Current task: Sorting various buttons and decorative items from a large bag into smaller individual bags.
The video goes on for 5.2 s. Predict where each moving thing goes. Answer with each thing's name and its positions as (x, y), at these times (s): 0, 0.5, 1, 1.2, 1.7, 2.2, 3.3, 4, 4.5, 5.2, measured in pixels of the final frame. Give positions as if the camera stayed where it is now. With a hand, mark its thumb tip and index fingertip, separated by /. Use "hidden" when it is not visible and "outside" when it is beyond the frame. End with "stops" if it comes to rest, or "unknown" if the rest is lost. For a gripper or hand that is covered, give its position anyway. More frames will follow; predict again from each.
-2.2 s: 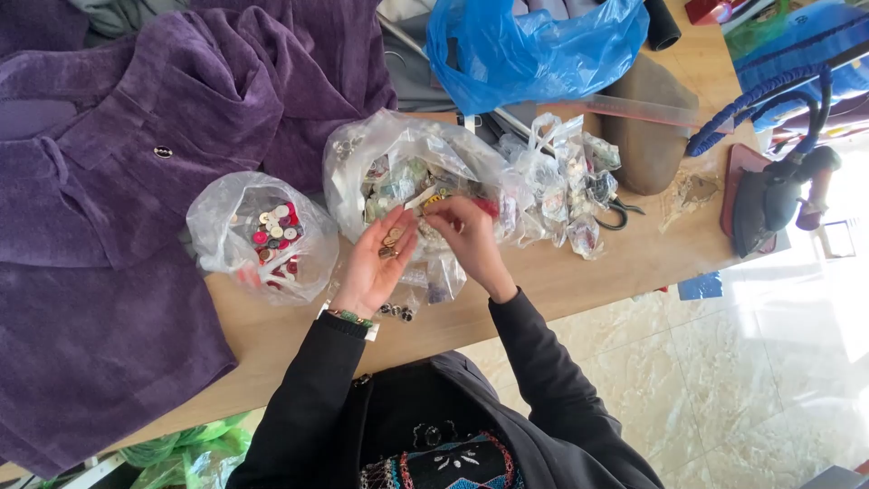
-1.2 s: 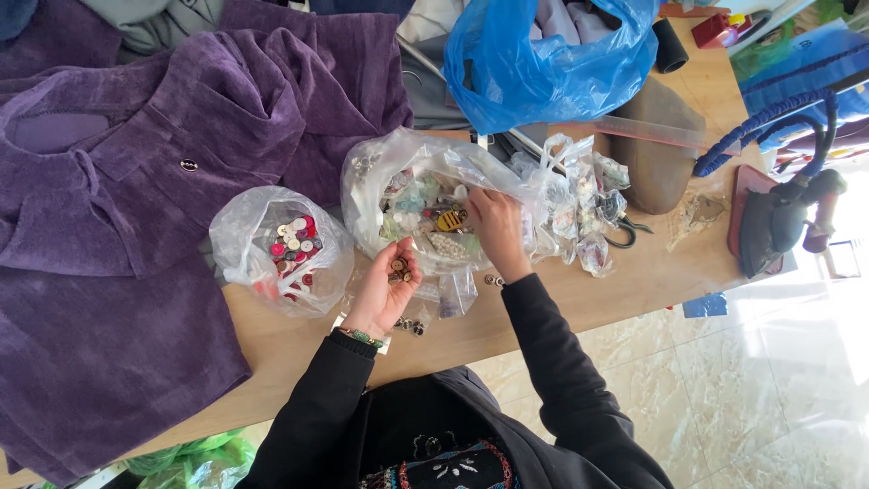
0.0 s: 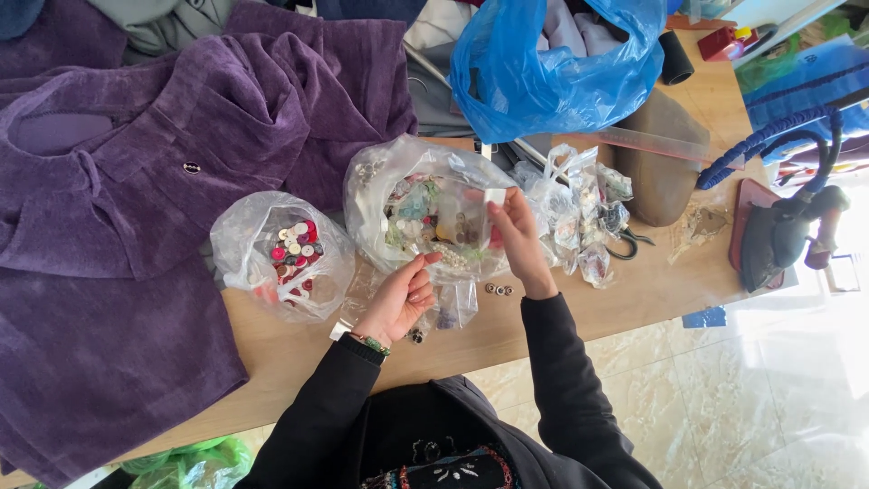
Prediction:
clear button pouch with white header: (464, 217) (448, 233) (438, 231) (436, 229) (435, 226) (435, 232) (348, 298) (348, 291) (347, 291) (362, 291)
small packets of pale lilac and cream buttons: hidden hidden hidden hidden hidden hidden (420, 209) (440, 222) (428, 227) (603, 186)
left hand: (423, 257)/(440, 255) (429, 246)/(434, 241) (412, 240)/(415, 232) (408, 236)/(412, 229) (412, 235)/(407, 251) (395, 228)/(406, 223) (352, 231)/(365, 263) (364, 227)/(371, 260) (352, 228)/(365, 262) (364, 231)/(373, 266)
right hand: (487, 200)/(489, 205) (494, 212)/(492, 210) (487, 219)/(486, 213) (485, 220)/(486, 218) (482, 222)/(483, 219) (480, 231)/(482, 222) (415, 232)/(428, 224) (489, 224)/(476, 215) (429, 230)/(431, 213) (604, 193)/(611, 178)

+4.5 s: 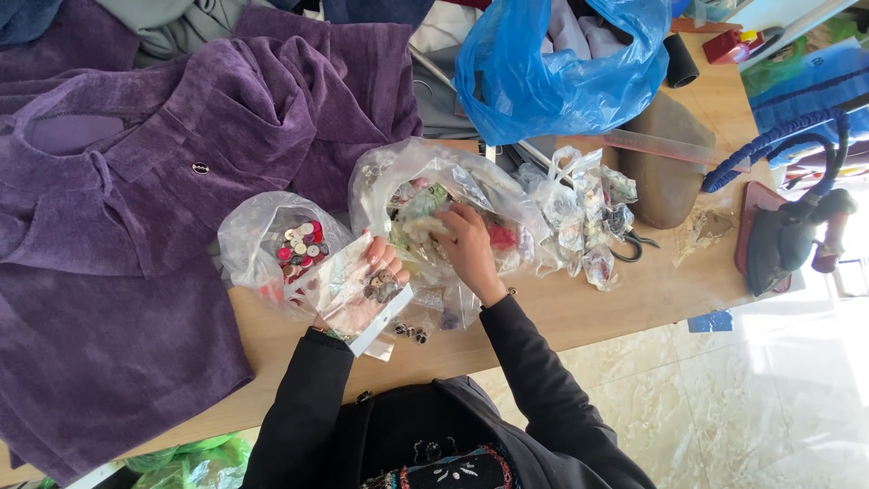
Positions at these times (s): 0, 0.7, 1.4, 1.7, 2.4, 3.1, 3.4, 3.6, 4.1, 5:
clear button pouch with white header: (352, 292) (367, 292) (371, 296) (338, 304) (349, 319) (323, 324) (301, 331) (300, 334) (282, 340) (314, 291)
small packets of pale lilac and cream buttons: (432, 228) (607, 188) stops
small clear bag of black and white buttons: (411, 327) (411, 327) (411, 327) (411, 327) (411, 327) (411, 327) (414, 325) (437, 326) (351, 364) hidden
left hand: (357, 229)/(370, 263) (368, 232)/(377, 267) (380, 236)/(385, 266) (315, 254)/(344, 273) (351, 258)/(358, 289) (313, 260)/(333, 292) (299, 271)/(310, 297) (297, 274)/(310, 298) (268, 273)/(285, 304) (300, 226)/(316, 257)
right hand: (434, 232)/(435, 215) (608, 195)/(615, 180) (474, 244)/(466, 230) (464, 226)/(467, 218) (513, 289)/(515, 285) (465, 314)/(468, 302) (424, 333)/(424, 317) (454, 317)/(452, 313) (351, 370)/(348, 369) (449, 232)/(455, 220)

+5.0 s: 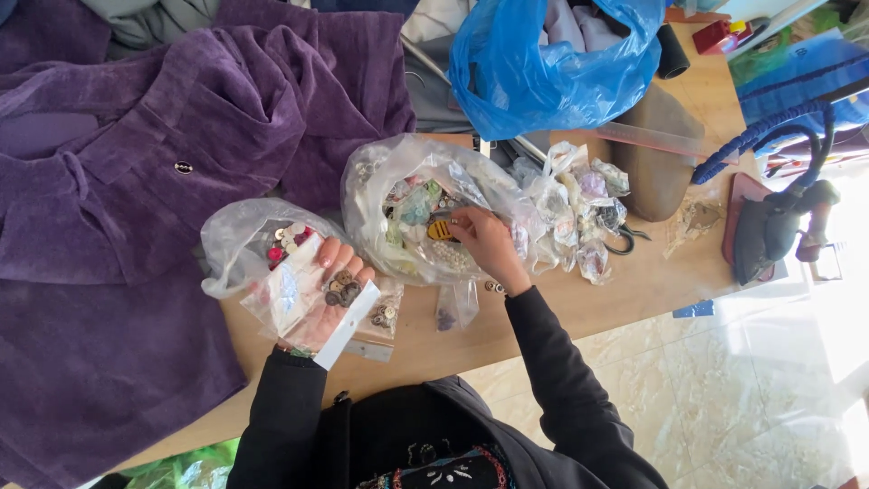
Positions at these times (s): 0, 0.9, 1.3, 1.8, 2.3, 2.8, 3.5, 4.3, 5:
clear button pouch with white header: (315, 299) (361, 308) (377, 311) stops
yellow and black bee ornament: (441, 230) (476, 210) (484, 212) stops
right hand: (447, 230)/(453, 218) (485, 216)/(479, 202) (431, 235)/(437, 215) (461, 218)/(458, 207) (497, 272)/(494, 263) (488, 263)/(492, 257) (450, 237)/(452, 229) (451, 233)/(459, 227) (472, 220)/(467, 222)

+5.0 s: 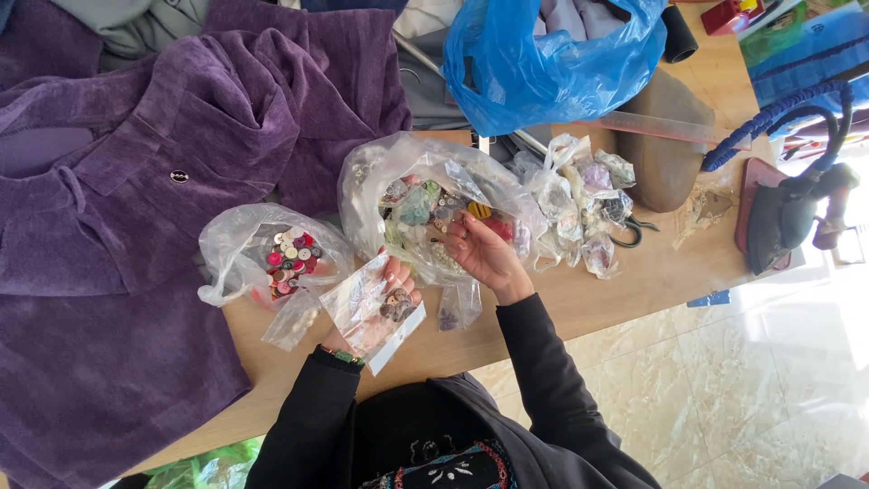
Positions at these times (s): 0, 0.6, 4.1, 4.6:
right hand: (469, 216)/(464, 219) (474, 212)/(455, 202) (456, 203)/(447, 195) (445, 234)/(452, 227)

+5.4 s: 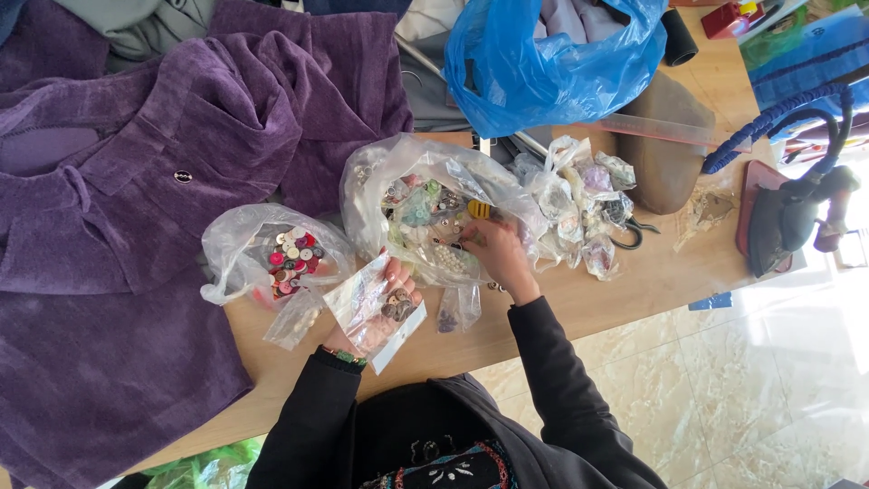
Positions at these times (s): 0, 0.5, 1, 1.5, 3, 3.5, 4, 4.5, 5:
handful of brown buttons: hidden hidden hidden hidden hidden hidden hidden (444, 232) (471, 259)
right hand: (461, 245)/(461, 235) (467, 228)/(478, 227) (464, 253)/(470, 240) (456, 247)/(460, 237) (480, 210)/(495, 208) (417, 270)/(401, 264) (439, 242)/(437, 232) (436, 239)/(439, 234) (476, 232)/(475, 238)

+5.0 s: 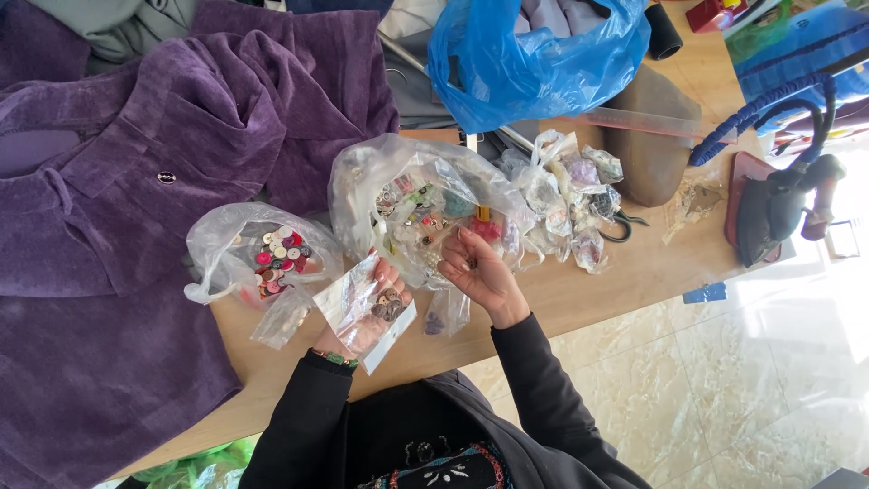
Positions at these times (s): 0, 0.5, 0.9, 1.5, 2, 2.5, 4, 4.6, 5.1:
clear button pouch with white header: (365, 310) (383, 313) (467, 255) (451, 252) (455, 241) (455, 239) (449, 217) (445, 235) (444, 242)
left hand: (372, 250)/(386, 273) (397, 252)/(409, 276) (428, 226)/(441, 239) (425, 225)/(432, 211) (416, 237)/(428, 228) (439, 258)/(427, 273) (430, 240)/(406, 269) (412, 235)/(412, 233) (430, 240)/(420, 223)
right hand: (464, 231)/(462, 236) (484, 236)/(452, 216) (558, 253)/(551, 251) (514, 276)/(503, 265) (490, 241)/(488, 245) (483, 246)/(489, 263) (462, 237)/(464, 236) (485, 226)/(487, 240) (456, 246)/(470, 249)

